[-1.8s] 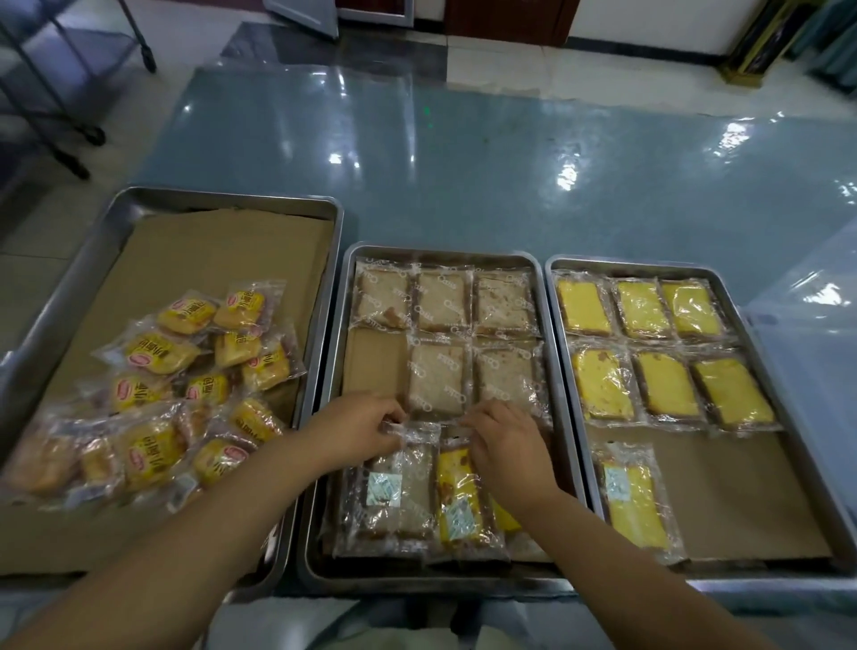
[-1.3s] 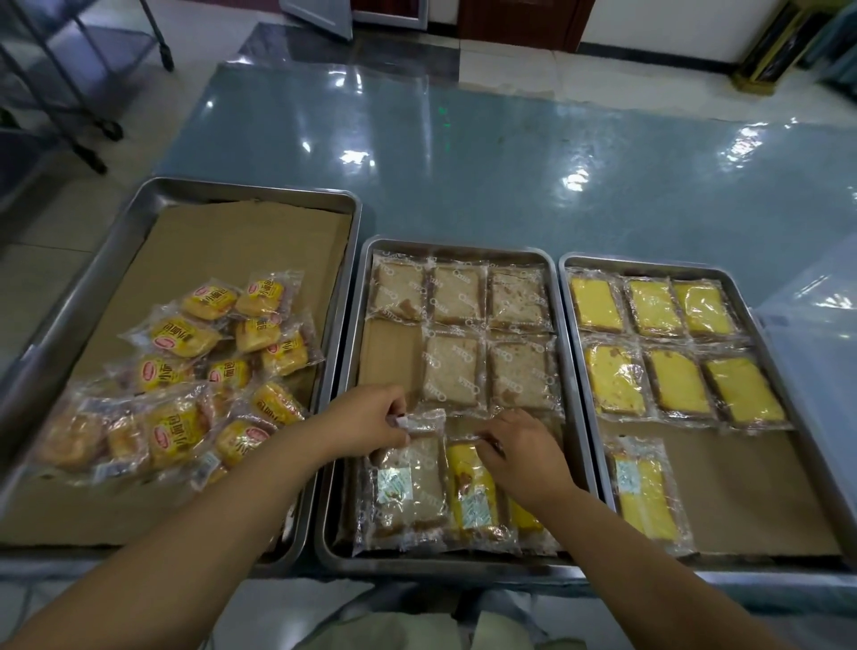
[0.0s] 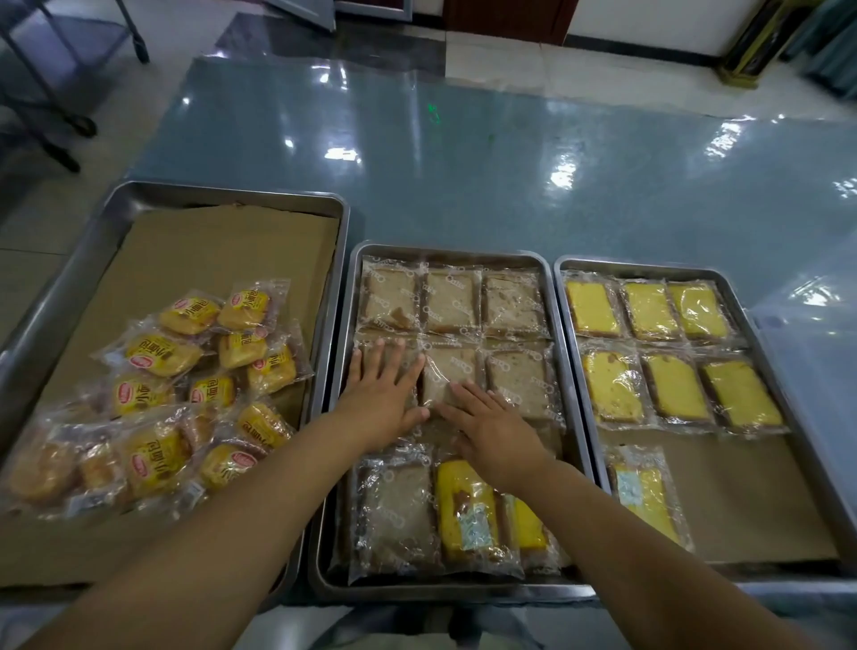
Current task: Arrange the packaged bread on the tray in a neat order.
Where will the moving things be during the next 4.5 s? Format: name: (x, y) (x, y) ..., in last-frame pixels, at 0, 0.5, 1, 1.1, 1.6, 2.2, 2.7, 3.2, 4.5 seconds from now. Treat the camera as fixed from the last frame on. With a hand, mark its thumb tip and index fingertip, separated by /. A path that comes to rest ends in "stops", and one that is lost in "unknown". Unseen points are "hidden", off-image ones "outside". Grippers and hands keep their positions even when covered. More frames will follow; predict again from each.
wrapped yellow bread slice: (467, 509) (467, 509) (466, 515) (468, 517) (631, 423) (738, 419) (755, 465) (729, 503) (710, 499)
wrapped yellow bread slice: (528, 520) (528, 520) (536, 521) (535, 525) (751, 486) (791, 500) (824, 497) (818, 506) (818, 506)
wrapped yellow bread slice: (645, 500) (645, 500) (645, 500) (645, 500) (645, 500) (645, 500) (645, 500) (645, 500) (666, 498)
left hand: (426, 405)/(419, 347) (441, 407)/(439, 352) (500, 482)/(508, 456) (502, 486)/(512, 469) (652, 413)/(673, 393) (753, 410)/(792, 410) (751, 440)/(801, 443) (660, 465)/(678, 420) (692, 561)/(701, 558)
right hand: (453, 432)/(432, 396) (539, 444)/(527, 434) (529, 504)/(543, 488) (528, 511)/(547, 500) (757, 467)/(768, 462) (763, 528)/(744, 488) (794, 498)/(774, 476) (783, 513)/(786, 490) (760, 538)/(740, 514)

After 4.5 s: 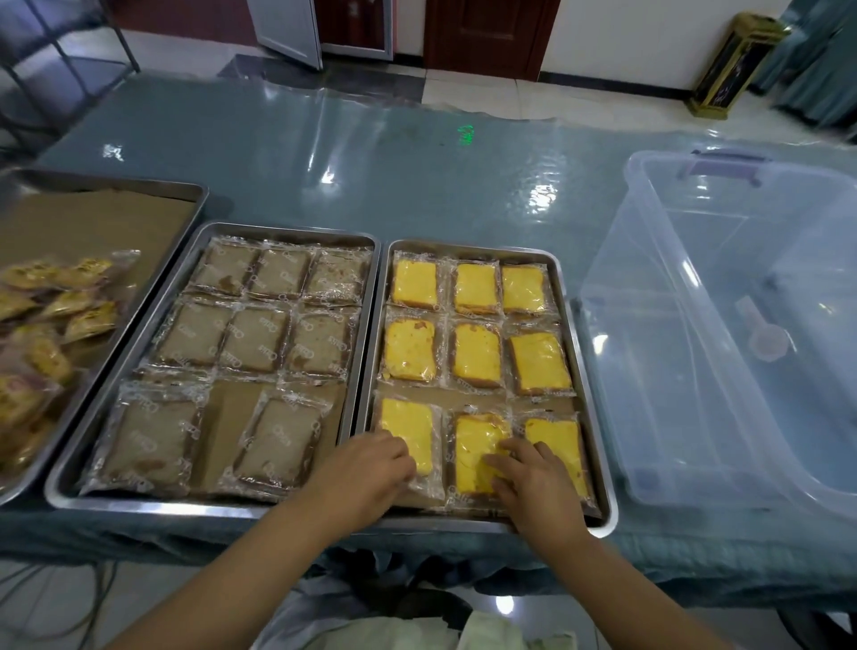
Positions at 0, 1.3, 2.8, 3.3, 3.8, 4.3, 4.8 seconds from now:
wrapped yellow bread slice: (557, 454) (550, 459) (575, 453) stops
wrapped brown bread slice: (279, 441) (279, 441) (228, 433) (227, 423) (193, 429) stops
wrapped brown bread slice: (150, 440) (150, 440) (143, 430) (150, 434) (152, 442) (232, 418) (212, 432)
left hand: (400, 491)/(406, 487) (476, 426)/(483, 364) (192, 428)/(187, 374) (163, 429)/(141, 369) (112, 412)/(125, 384) (101, 392)/(120, 360) (162, 445)/(180, 388)
right hand: (498, 482)/(485, 460) (523, 418)/(520, 381) (273, 459)/(247, 435) (254, 477)/(249, 458) (173, 458)/(184, 418) (236, 419)/(257, 397) (209, 438)/(229, 406)

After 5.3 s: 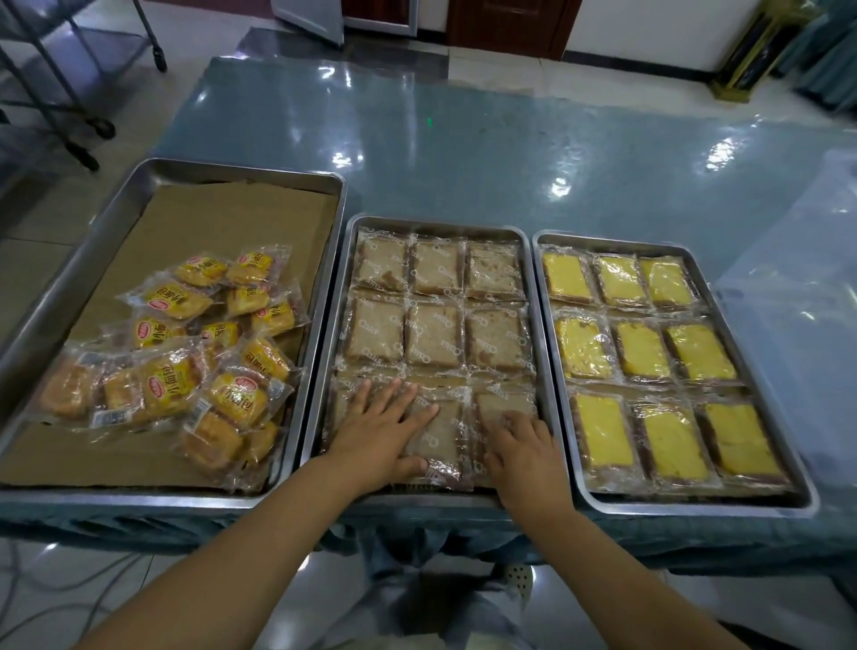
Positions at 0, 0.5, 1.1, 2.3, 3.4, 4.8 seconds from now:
wrapped brown bread slice: (435, 433) (429, 427) (434, 414) (434, 414) (434, 414) hidden
small bun in yellow-label wrapper: (201, 269) (201, 269) (201, 269) (201, 269) (192, 260) (164, 191)
small bun in yellow-label wrapper: (253, 267) (253, 267) (253, 267) (253, 267) (253, 267) (238, 250)
left hand: (431, 461)/(438, 396) (464, 470)/(469, 397) (438, 373)/(415, 320) (434, 294)/(420, 261) (194, 256)/(188, 216) (180, 219)/(188, 200)
right hand: (491, 446)/(487, 417) (494, 457)/(487, 424) (497, 402)/(489, 387) (470, 301)/(474, 274) (255, 266)/(261, 239) (240, 260)/(227, 257)

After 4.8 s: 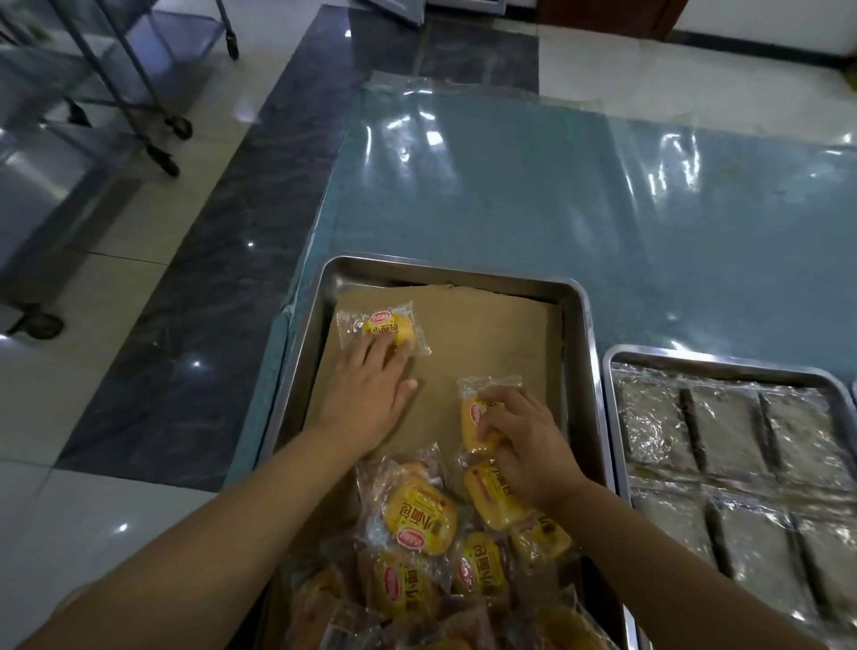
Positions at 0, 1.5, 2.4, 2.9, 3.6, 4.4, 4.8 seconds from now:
small bun in yellow-label wrapper: (384, 328) (369, 300) stops
small bun in yellow-label wrapper: (485, 418) (437, 304) stops
small bun in yellow-label wrapper: (402, 478) (402, 478) (380, 497) (354, 401) (358, 371) (356, 352) (356, 352)
small bun in yellow-label wrapper: (419, 516) (419, 516) (420, 521) (472, 411) (446, 387) (432, 366) (435, 371)
left hand: (413, 375)/(408, 334) (391, 354)/(382, 307) (387, 467)/(394, 466) (342, 455)/(354, 442) (378, 419)/(374, 369) (382, 405)/(377, 357) (380, 416)/(379, 372)
right hand: (499, 443)/(486, 441) (431, 347)/(419, 305) (417, 522)/(423, 498) (475, 416)/(510, 393) (469, 425)/(473, 405) (444, 399)/(424, 353) (513, 428)/(513, 428)

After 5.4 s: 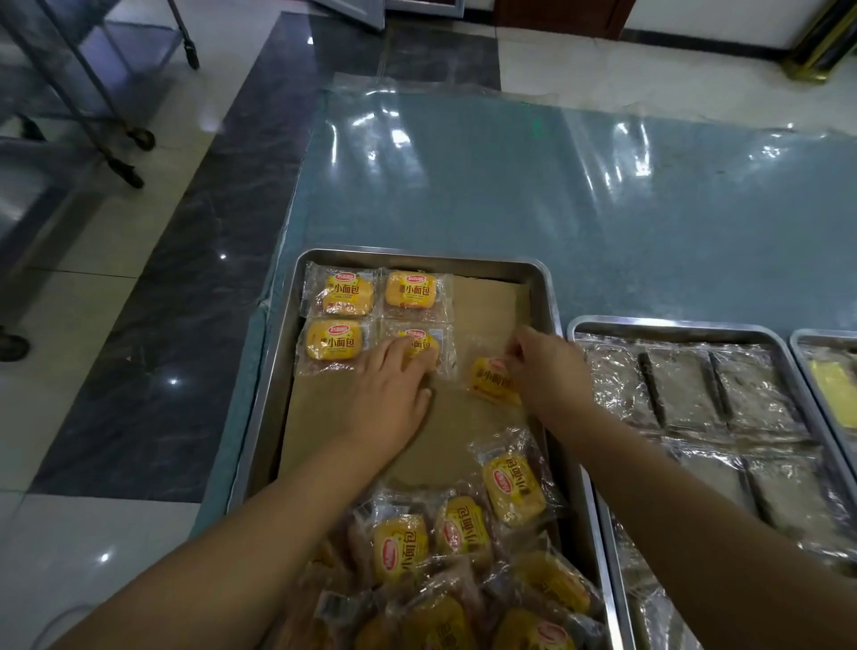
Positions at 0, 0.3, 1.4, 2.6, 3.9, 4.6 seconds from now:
small bun in yellow-label wrapper: (497, 379) (487, 362) (495, 357) stops
small bun in yellow-label wrapper: (513, 487) (513, 487) (508, 449) (489, 295) stops
small bun in yellow-label wrapper: (399, 545) (399, 545) (399, 545) (399, 545) (380, 435) (339, 422)
small bun in yellow-label wrapper: (462, 527) (462, 527) (462, 527) (462, 527) (465, 515) (431, 434)
left hand: (426, 385)/(431, 344) (426, 384)/(432, 342) (456, 374)/(463, 366) (474, 367)/(483, 332) (343, 400)/(350, 415) (343, 461)/(357, 425)
right hand: (508, 351)/(509, 356) (482, 384)/(476, 357) (506, 407)/(509, 404) (499, 334)/(486, 296) (473, 480)/(480, 486) (441, 466)/(431, 440)

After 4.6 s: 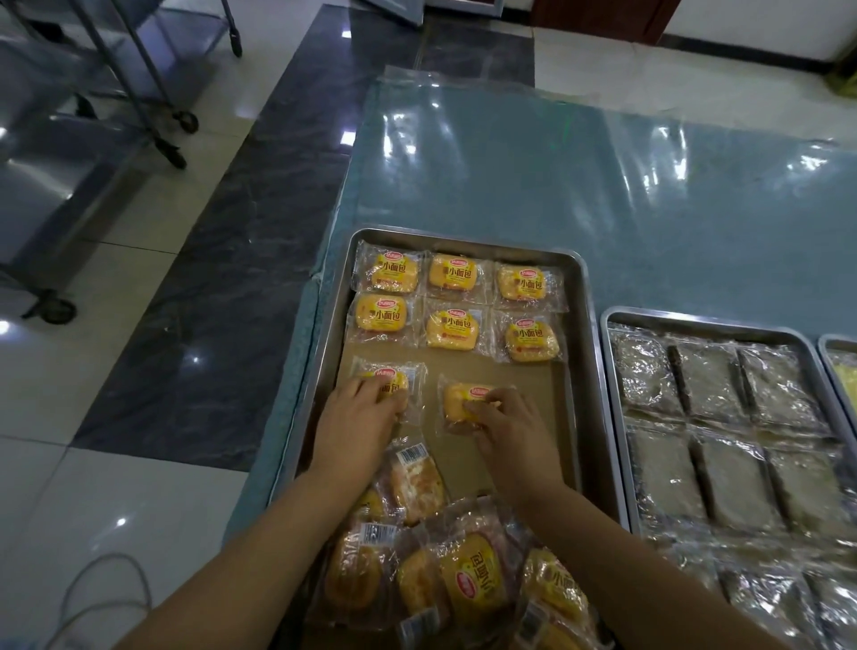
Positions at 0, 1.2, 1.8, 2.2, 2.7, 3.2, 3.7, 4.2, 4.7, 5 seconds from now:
small bun in yellow-label wrapper: (386, 386) (376, 370) stops
small bun in yellow-label wrapper: (470, 403) (453, 374) stops
small bun in yellow-label wrapper: (416, 482) (407, 473) (381, 438) (388, 437) (433, 422) (530, 402) (533, 390) stops
small bun in yellow-label wrapper: hidden hidden hidden hidden (483, 532) (483, 532) (483, 532) (483, 532) (481, 563) (454, 446)
left hand: (391, 419)/(405, 388) (397, 431)/(405, 443) (334, 459)/(357, 438) (369, 444)/(376, 406) (411, 418)/(431, 398) (503, 411)/(503, 402) (484, 429)/(515, 383) (486, 457)/(489, 433) (461, 545)/(463, 530) (423, 458)/(432, 465)
right hand: (480, 430)/(471, 407) (428, 480)/(424, 475) (413, 481)/(399, 468) (409, 482)/(403, 480) (454, 408)/(443, 400) (540, 441)/(538, 414) (545, 450)/(535, 388) (541, 451)/(524, 431) (495, 533)/(484, 526) (495, 446)/(496, 433)

